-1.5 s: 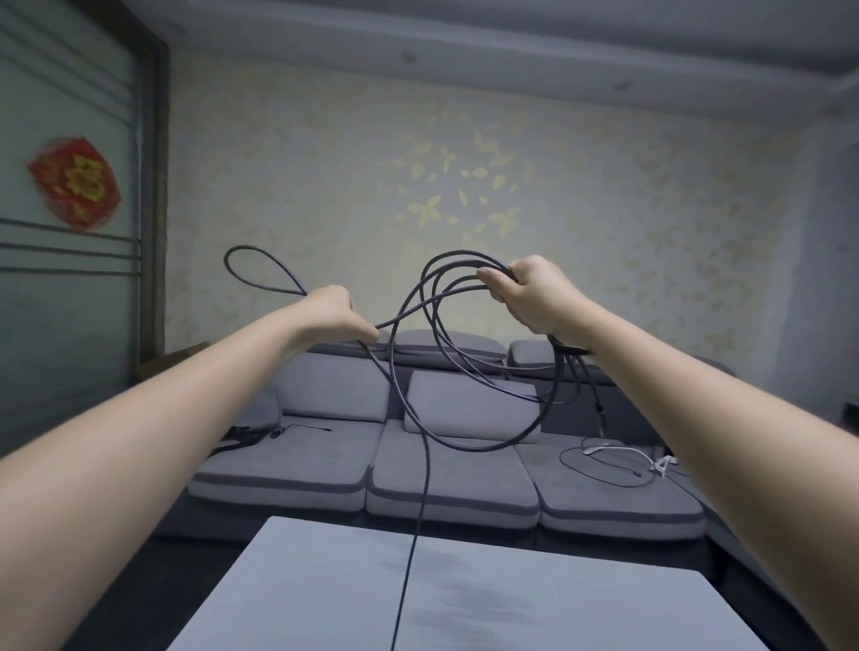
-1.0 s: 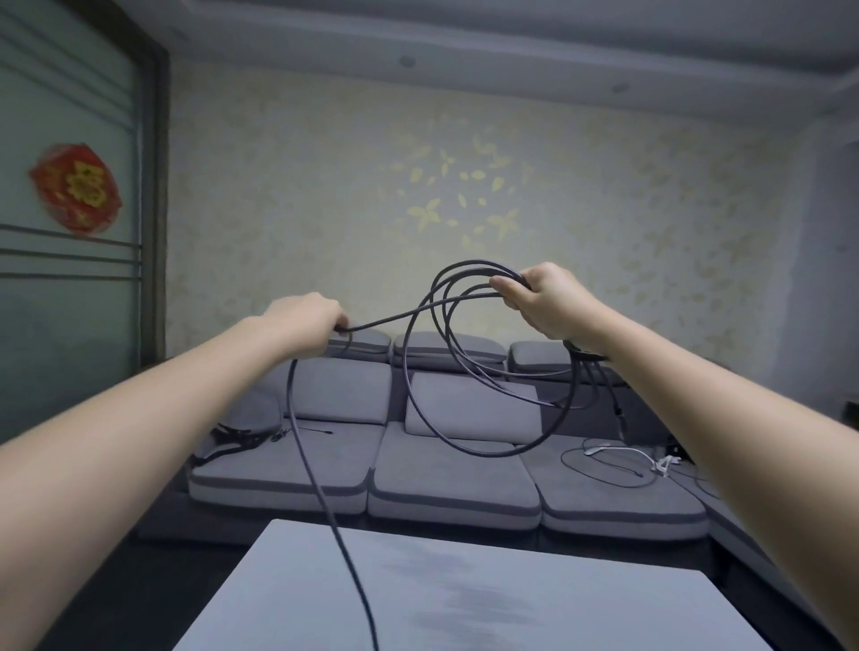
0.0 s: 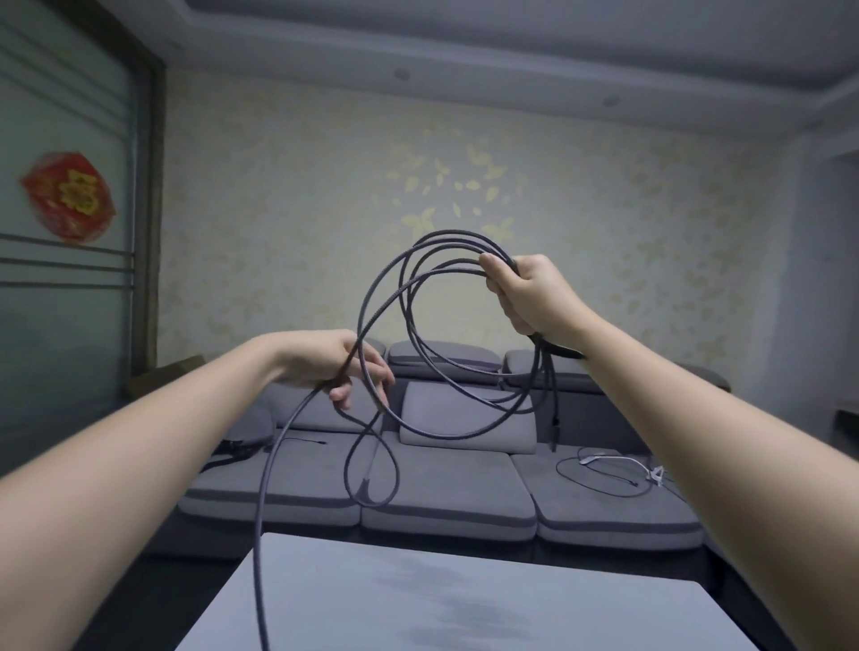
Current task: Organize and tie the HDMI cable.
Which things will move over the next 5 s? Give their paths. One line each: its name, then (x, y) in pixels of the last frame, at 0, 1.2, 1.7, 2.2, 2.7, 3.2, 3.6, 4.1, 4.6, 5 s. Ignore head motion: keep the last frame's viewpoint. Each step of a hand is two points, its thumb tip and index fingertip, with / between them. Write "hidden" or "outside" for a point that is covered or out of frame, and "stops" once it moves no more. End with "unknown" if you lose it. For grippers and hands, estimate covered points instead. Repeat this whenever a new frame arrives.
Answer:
dark gray HDMI cable with strap: (456, 336) (431, 375) (432, 375) (449, 379) (471, 373) (485, 376) (489, 372) (482, 365) (480, 371) (502, 369)
left hand: (387, 373)/(389, 387) (396, 318)/(431, 332) (399, 327)/(405, 387) (372, 321)/(363, 397) (377, 395)/(394, 381) (398, 381)/(402, 377) (411, 381)/(406, 373) (413, 405)/(402, 363) (402, 354)/(409, 382) (366, 391)/(356, 395)
right hand: (483, 254)/(504, 288) (442, 294)/(461, 328) (446, 285)/(462, 319) (464, 300)/(485, 331) (496, 291)/(512, 319) (507, 294)/(520, 324) (518, 288)/(531, 317) (502, 275)/(516, 306) (512, 282)/(528, 316) (540, 285)/(551, 319)

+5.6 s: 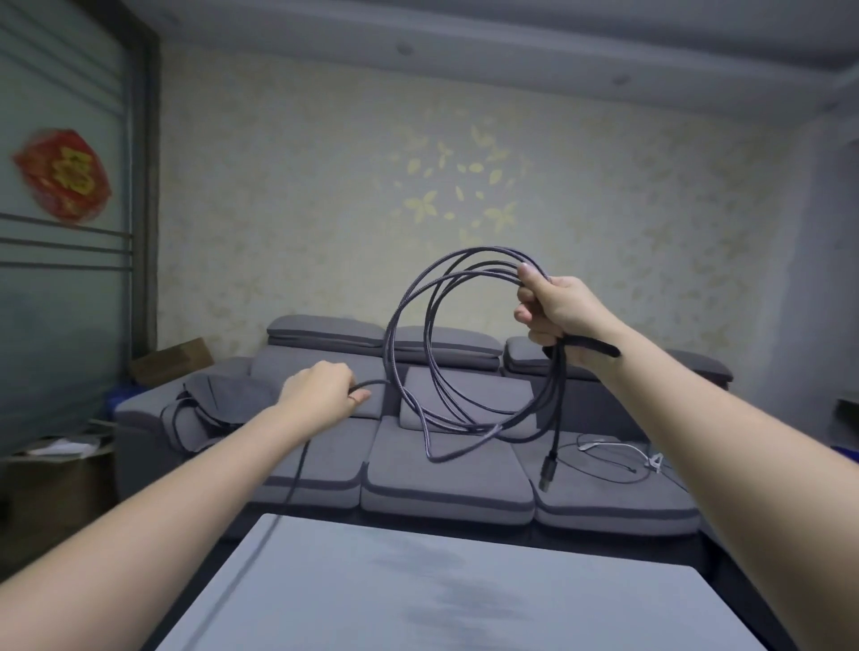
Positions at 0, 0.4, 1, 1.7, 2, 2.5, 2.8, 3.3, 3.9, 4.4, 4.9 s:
dark gray HDMI cable with strap: (474, 346) (462, 348) (471, 355) (458, 356) (452, 356) (444, 384) (445, 400) (468, 400) (442, 391) (441, 396) (439, 418)
left hand: (373, 387)/(343, 403) (401, 404)/(409, 408) (366, 399)/(365, 414) (369, 402)/(383, 371) (389, 387)/(387, 373) (408, 329)/(371, 350) (390, 321)/(360, 328) (364, 349)/(366, 359) (409, 317)/(401, 310) (409, 320)/(410, 309) (396, 322)/(410, 324)
right hand: (521, 261)/(527, 295) (512, 269)/(516, 300) (511, 273)/(520, 305) (497, 272)/(511, 309) (489, 279)/(502, 315) (463, 297)/(482, 333) (454, 313)/(475, 351) (482, 312)/(508, 347) (463, 301)/(486, 332) (465, 308)/(493, 344) (468, 331)/(486, 361)

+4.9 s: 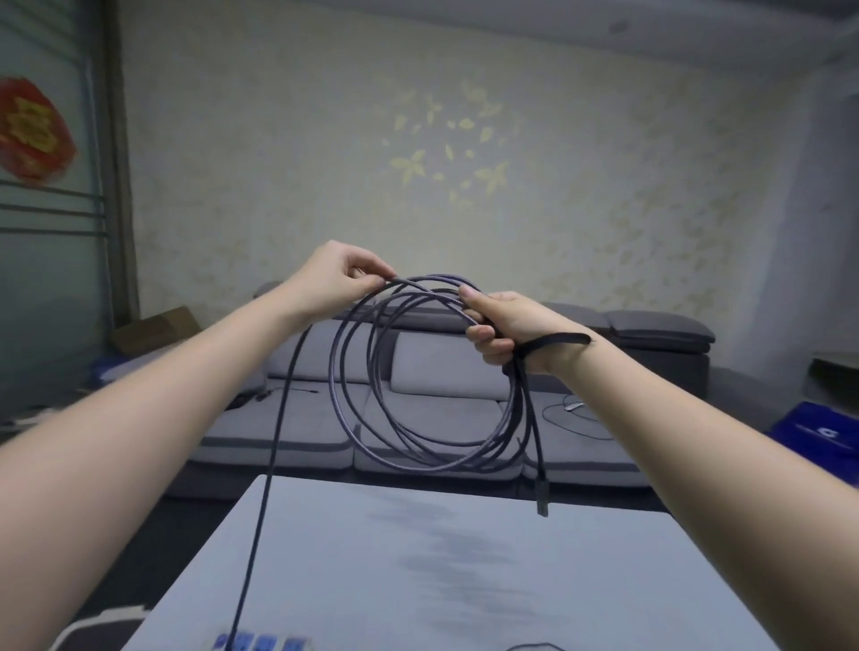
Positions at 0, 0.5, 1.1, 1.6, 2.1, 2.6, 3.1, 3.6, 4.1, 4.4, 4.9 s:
dark gray HDMI cable with strap: (429, 373) (421, 384) (430, 374) (429, 377) (449, 341) (462, 323) (450, 323) (425, 364) (452, 361) (439, 366) (433, 380)
left hand: (385, 276)/(399, 279) (409, 310)/(413, 243) (417, 293)/(404, 319) (417, 304)/(409, 331) (380, 313)/(387, 329) (350, 424)/(348, 450) (415, 421)/(397, 416) (459, 349)/(448, 355) (358, 303)/(359, 306) (390, 270)/(390, 274) (415, 290)/(420, 286)
right hand: (458, 285)/(477, 314) (446, 290)/(450, 322) (474, 272)/(471, 316) (459, 285)/(488, 312) (504, 258)/(523, 294) (523, 251)/(527, 282) (487, 255)/(475, 288) (446, 289)/(448, 332) (487, 284)/(501, 314) (469, 285)/(471, 315) (462, 285)/(481, 315)

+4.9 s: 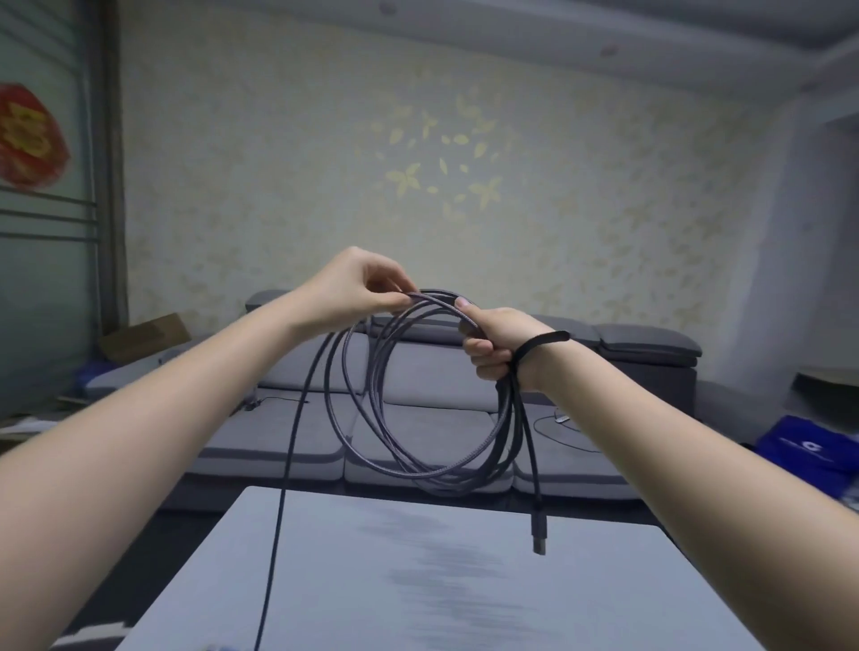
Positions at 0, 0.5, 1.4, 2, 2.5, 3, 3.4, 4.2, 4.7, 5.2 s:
dark gray HDMI cable with strap: (427, 391) (435, 395) (457, 335) (436, 425) (465, 395) (436, 407) (436, 418) (436, 445) (424, 446) (356, 460)
left hand: (411, 303)/(416, 299) (380, 291)/(389, 279) (417, 426)/(403, 418) (460, 389)/(449, 354) (340, 322)/(344, 326) (429, 307)/(436, 305) (432, 316)/(442, 309) (423, 348)/(434, 356) (399, 345)/(394, 356) (317, 364)/(312, 377)
right hand: (456, 299)/(474, 328) (477, 273)/(477, 332) (483, 259)/(481, 291) (445, 333)/(444, 372) (495, 309)/(512, 349) (455, 315)/(463, 356) (455, 309)/(463, 353) (445, 320)/(454, 364) (503, 309)/(460, 336) (419, 357)/(402, 353)

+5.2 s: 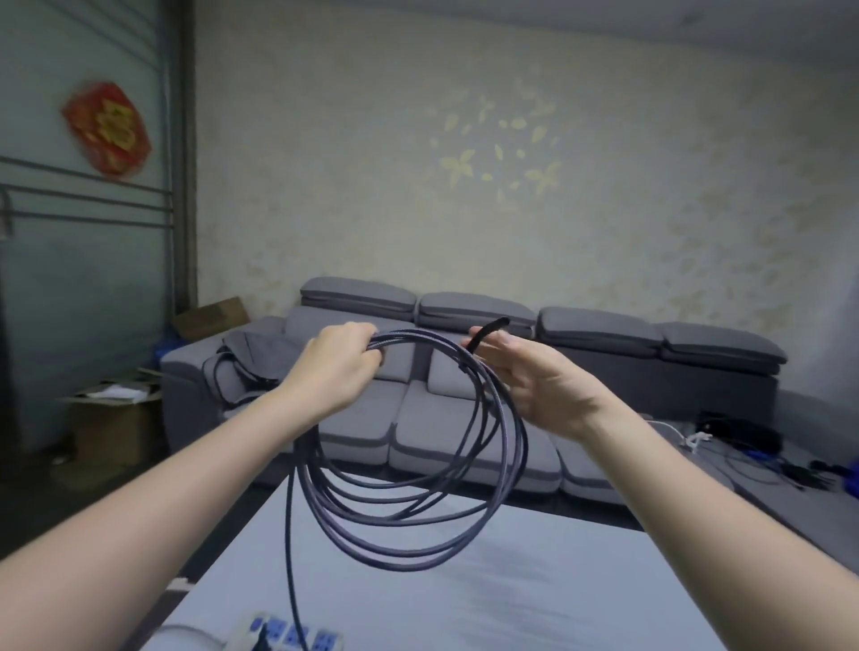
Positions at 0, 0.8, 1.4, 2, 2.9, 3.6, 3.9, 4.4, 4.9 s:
dark gray HDMI cable with strap: (411, 448) (410, 467) (432, 487) (422, 487) (436, 500) (432, 488) (438, 476) (434, 464) (417, 484)
left hand: (373, 345)/(368, 359) (365, 373)/(373, 388) (461, 340)/(459, 353) (453, 362)/(447, 348) (416, 390)/(465, 357) (449, 354)/(449, 363) (440, 349)/(440, 345) (439, 349)/(442, 374) (429, 395)/(440, 364)
right hand: (483, 344)/(462, 339) (453, 385)/(463, 408) (445, 382)/(458, 404) (427, 385)/(453, 404) (444, 382)/(458, 401) (435, 386)/(452, 400) (439, 385)/(446, 389) (445, 383)/(445, 369) (440, 389)/(433, 383)

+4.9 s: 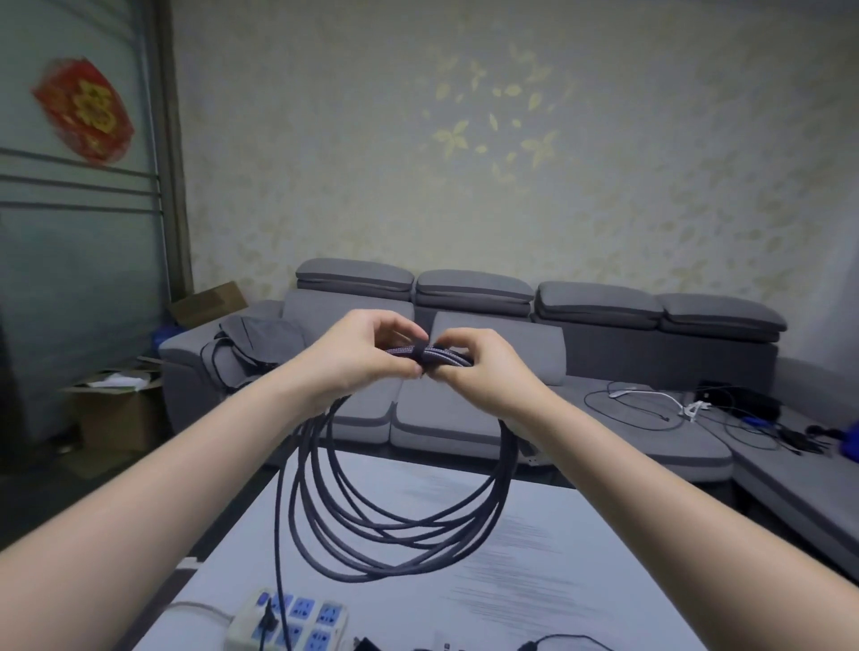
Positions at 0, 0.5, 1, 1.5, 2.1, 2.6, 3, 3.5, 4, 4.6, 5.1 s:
dark gray HDMI cable with strap: (407, 464) (413, 469) (408, 463) (413, 450) (422, 457) (428, 463) (419, 468) (406, 456) (395, 442) (396, 438) (398, 446)
left hand: (416, 375)/(427, 343) (428, 378)/(424, 361) (414, 382)/(426, 357) (436, 365)/(444, 343) (427, 381)/(440, 361) (427, 368)/(433, 363) (430, 366)/(435, 373) (411, 356)/(405, 340) (412, 345)/(423, 332) (448, 356)/(443, 338) (437, 346)/(435, 337)
right hand: (428, 368)/(421, 362) (432, 389)/(428, 388) (429, 383)/(425, 383) (442, 369)/(433, 374) (438, 370)/(430, 375) (440, 370)/(450, 341) (437, 369)/(436, 369) (440, 357)/(438, 352) (438, 346)/(434, 342) (452, 325)/(452, 330) (450, 337)/(448, 339)

